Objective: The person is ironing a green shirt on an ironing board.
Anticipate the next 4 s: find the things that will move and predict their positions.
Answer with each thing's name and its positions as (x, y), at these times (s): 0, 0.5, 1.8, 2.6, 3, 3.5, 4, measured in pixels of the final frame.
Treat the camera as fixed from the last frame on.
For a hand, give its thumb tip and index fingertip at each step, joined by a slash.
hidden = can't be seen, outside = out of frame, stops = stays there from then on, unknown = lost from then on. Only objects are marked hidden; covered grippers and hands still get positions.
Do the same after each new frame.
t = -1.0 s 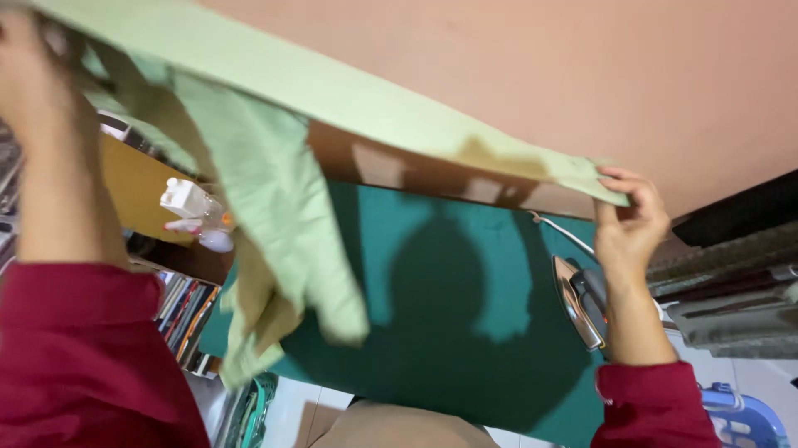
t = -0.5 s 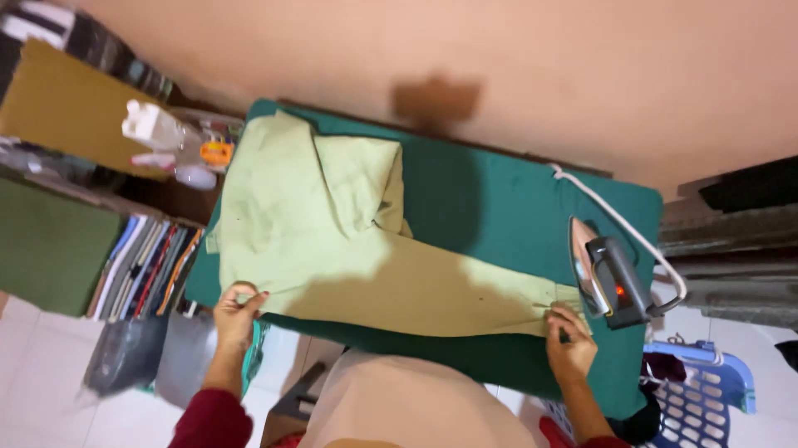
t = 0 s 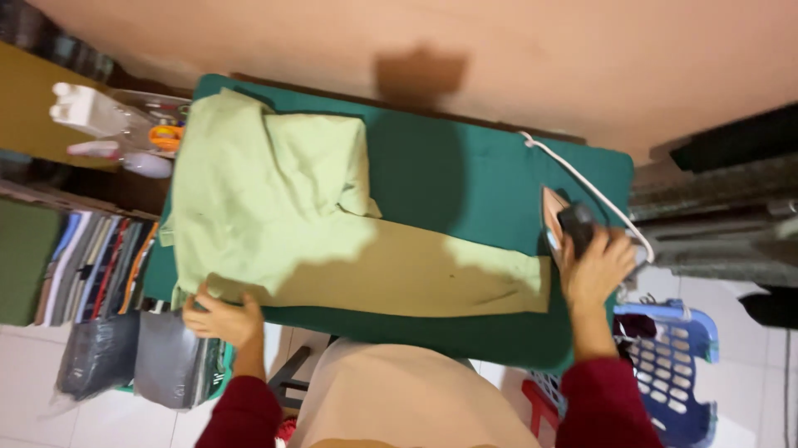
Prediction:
light green shirt: (299, 230) (300, 226) (300, 226) (291, 227) (294, 223) (299, 226) (318, 221)
clothes iron with white cord: (576, 234) (574, 283) (545, 283) (415, 251) (348, 227) (312, 243) (289, 282)
left hand: (248, 294)/(213, 281) (480, 309)/(493, 281) (399, 249)/(379, 213) (341, 230)/(324, 165) (346, 289)/(330, 257) (280, 305)/(257, 306) (277, 298)/(270, 296)
right hand: (565, 239)/(590, 233) (563, 264)/(587, 277) (529, 291)/(552, 283) (417, 258)/(435, 245) (367, 236)/(383, 218) (342, 259)/(348, 238) (312, 318)/(321, 299)

